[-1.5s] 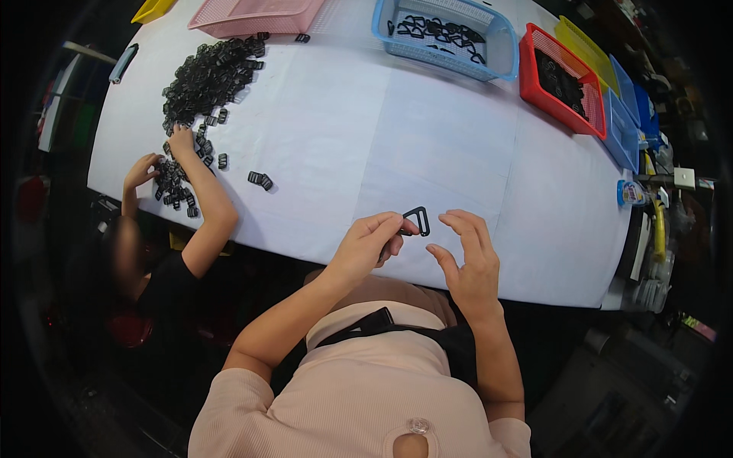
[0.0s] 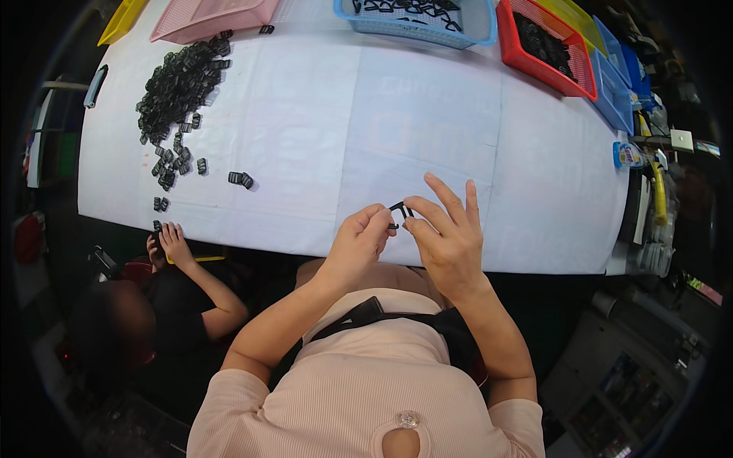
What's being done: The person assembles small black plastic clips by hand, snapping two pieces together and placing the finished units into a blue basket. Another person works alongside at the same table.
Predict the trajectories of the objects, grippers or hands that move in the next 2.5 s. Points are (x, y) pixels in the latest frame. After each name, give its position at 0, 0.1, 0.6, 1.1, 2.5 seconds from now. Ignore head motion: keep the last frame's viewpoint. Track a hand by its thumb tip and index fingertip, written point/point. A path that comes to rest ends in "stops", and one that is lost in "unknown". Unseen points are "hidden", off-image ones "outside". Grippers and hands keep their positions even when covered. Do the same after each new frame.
black plastic clip: (400, 214) (402, 215) (416, 228) (415, 228) hidden
left hand: (388, 211)/(391, 233) (388, 210)/(392, 232) (396, 215)/(405, 242) (397, 223)/(400, 244) (399, 31)/(399, 36)
right hand: (422, 226)/(416, 220) (426, 224)/(425, 218) (431, 226)/(433, 207) (433, 223)/(425, 213) (444, 149)/(449, 134)

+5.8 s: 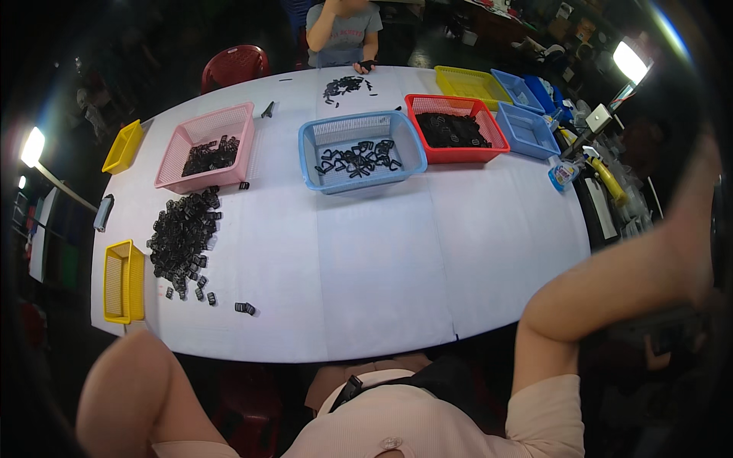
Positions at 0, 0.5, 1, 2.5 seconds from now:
large blue basket of black clips: (361, 151) (363, 154) (379, 266) (469, 239)

